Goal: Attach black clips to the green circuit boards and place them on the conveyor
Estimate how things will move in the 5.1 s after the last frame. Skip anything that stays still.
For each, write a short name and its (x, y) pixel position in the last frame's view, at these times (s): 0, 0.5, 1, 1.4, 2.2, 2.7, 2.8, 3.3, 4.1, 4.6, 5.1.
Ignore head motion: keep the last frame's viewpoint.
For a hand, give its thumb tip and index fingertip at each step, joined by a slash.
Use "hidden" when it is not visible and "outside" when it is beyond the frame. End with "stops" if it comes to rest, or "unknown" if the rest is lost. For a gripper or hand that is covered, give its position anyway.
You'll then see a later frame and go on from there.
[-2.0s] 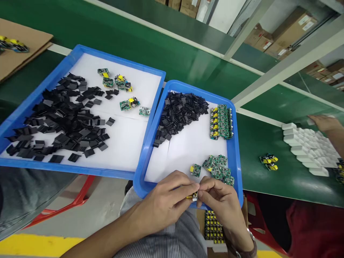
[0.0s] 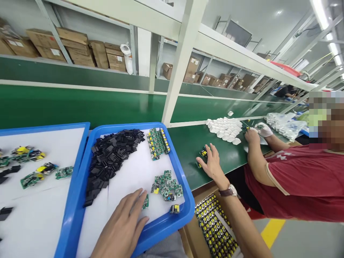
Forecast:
green circuit board with yellow transformer: (145, 202) (137, 224) (136, 231) (137, 228) (134, 230) (127, 230) (127, 230) (131, 226) (136, 228) (131, 229) (132, 232)
black plastic clip: hidden hidden hidden hidden (130, 201) (131, 202) (125, 215) (134, 228) (141, 221) (137, 226) (136, 227)
left hand: (148, 213)/(148, 192) (136, 229)/(139, 210) (138, 238)/(140, 214) (137, 237)/(139, 214) (136, 235)/(138, 215) (131, 233)/(124, 210) (123, 232)/(121, 213) (131, 234)/(135, 231) (142, 243)/(140, 215) (129, 243)/(131, 220) (131, 243)/(135, 223)

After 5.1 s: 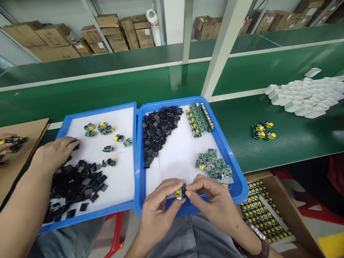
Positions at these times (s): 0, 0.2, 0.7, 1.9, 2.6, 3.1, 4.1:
green circuit board with yellow transformer: (181, 191) (182, 192) (181, 191) (183, 195) (183, 192) (178, 193) (249, 144)
left hand: (181, 199)/(185, 187) (180, 198)/(186, 186) (180, 198)/(187, 186) (182, 199)/(189, 190) (182, 198)/(184, 185) (178, 198)/(176, 185) (188, 189)/(188, 172)
right hand: (188, 192)/(186, 194) (189, 191)/(187, 195) (188, 191)/(187, 193) (190, 191)/(188, 196) (189, 201)/(183, 191) (186, 201)/(179, 191) (255, 142)/(250, 141)

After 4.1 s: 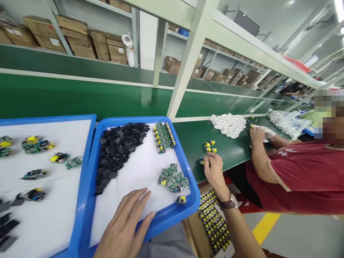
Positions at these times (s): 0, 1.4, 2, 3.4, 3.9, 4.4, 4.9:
green circuit board with yellow transformer: (204, 161) (209, 150) stops
green circuit board with yellow transformer: hidden (146, 214) (140, 217) (134, 214) (134, 212) (136, 216) (137, 219)
black plastic clip: hidden hidden (145, 179) (162, 198) (147, 210) (142, 213) (141, 216)
left hand: (150, 214)/(151, 193) (142, 223)/(148, 210) (137, 223)/(143, 203) (140, 223)/(143, 199) (123, 213)/(135, 199) (137, 228)/(138, 211) (140, 232)/(141, 211)
right hand: (206, 159)/(204, 158) (136, 153)/(137, 153) (151, 176)/(139, 178) (167, 202)/(163, 200) (154, 212)/(148, 207) (145, 216)/(143, 211) (145, 219)/(145, 219)

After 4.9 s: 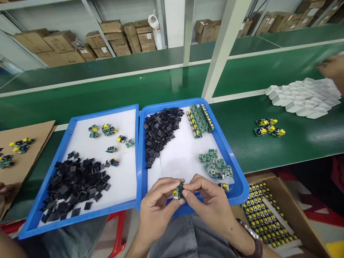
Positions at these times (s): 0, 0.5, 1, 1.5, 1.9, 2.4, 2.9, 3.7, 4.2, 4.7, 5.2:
green circuit board with yellow transformer: (178, 191) (179, 191) (180, 191) (179, 191) (176, 191) (175, 189) (185, 199) (185, 201) (222, 164) (257, 127) (256, 130)
green circuit board with yellow transformer: (224, 187) (224, 187) (224, 187) (224, 187) (224, 187) (224, 187) (224, 187) (224, 187) (224, 187) (213, 175) (195, 183)
black plastic clip: (182, 189) (182, 189) (182, 189) (182, 189) (179, 190) (176, 188) (186, 200) hidden hidden hidden hidden
left hand: (182, 201)/(182, 186) (181, 199)/(184, 187) (180, 197)/(185, 186) (180, 199)/(178, 182) (178, 200)/(175, 183) (179, 197)/(176, 183) (186, 209)/(188, 189) (187, 212)/(188, 193) (200, 186)/(196, 163) (211, 184)/(222, 178) (192, 187)/(195, 185)
right hand: (185, 192)/(186, 193) (185, 190)/(185, 193) (186, 190)/(183, 191) (187, 203)/(181, 188) (185, 202)/(179, 188) (184, 203)/(176, 189) (190, 208)/(184, 186) (187, 204)/(184, 189) (225, 168)/(226, 154) (258, 125)/(273, 117) (204, 140)/(199, 132)

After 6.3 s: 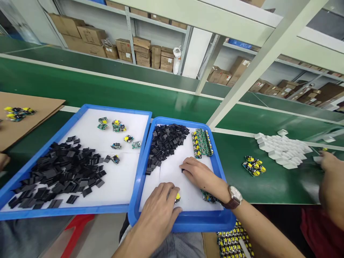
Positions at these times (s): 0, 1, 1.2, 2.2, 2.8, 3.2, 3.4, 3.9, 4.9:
green circuit board with yellow transformer: (177, 197) (181, 195) (185, 191) (184, 197) (183, 198) stops
black plastic clip: (183, 170) (204, 195) (198, 199) (186, 200) (184, 200) stops
left hand: (175, 204)/(180, 192) (176, 202)/(183, 185) (177, 197)/(181, 183) (178, 207)/(177, 201) (179, 210)/(181, 192) (179, 211)/(182, 194) (181, 211)/(182, 193) (180, 211)/(182, 192) (179, 212)/(184, 194)
right hand: (185, 171)/(180, 171) (210, 198)/(209, 195) (202, 201)/(203, 199) (189, 202)/(189, 200) (187, 203)/(188, 204) (187, 203)/(187, 203) (189, 204)/(186, 200) (189, 206)/(188, 205) (187, 204)/(187, 208)

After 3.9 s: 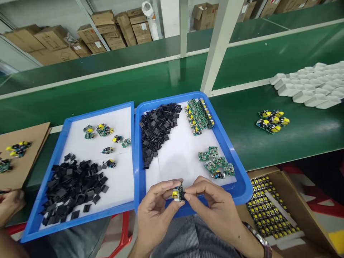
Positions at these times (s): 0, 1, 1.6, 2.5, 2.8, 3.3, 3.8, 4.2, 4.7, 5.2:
green circuit board with yellow transformer: (178, 193) (178, 193) (181, 192) (174, 193) (176, 195) (261, 136) (263, 133) (265, 131) stops
green circuit board with yellow transformer: hidden hidden hidden hidden hidden hidden (206, 165) (204, 170) (181, 176) (177, 171)
green circuit board with blue capacitor: (217, 174) (217, 174) (217, 174) (217, 174) (217, 174) (217, 174) (217, 174) (204, 180) (187, 188) (184, 187)
black plastic clip: hidden hidden hidden hidden hidden hidden hidden hidden (171, 146) (197, 173)
left hand: (181, 201)/(175, 185) (181, 200)/(180, 186) (182, 199)/(176, 180) (177, 198)/(174, 184) (177, 200)/(178, 192) (195, 187)/(194, 172) (193, 179)/(206, 173) (210, 183)/(214, 179) (180, 188)/(188, 179) (174, 176)/(175, 163)
right hand: (188, 195)/(186, 195) (187, 192)/(186, 197) (188, 195)/(183, 189) (184, 208)/(179, 191) (179, 210)/(175, 197) (267, 134)/(265, 131) (234, 125)/(238, 111) (169, 142)/(167, 141) (174, 147)/(167, 146) (202, 175)/(197, 173)

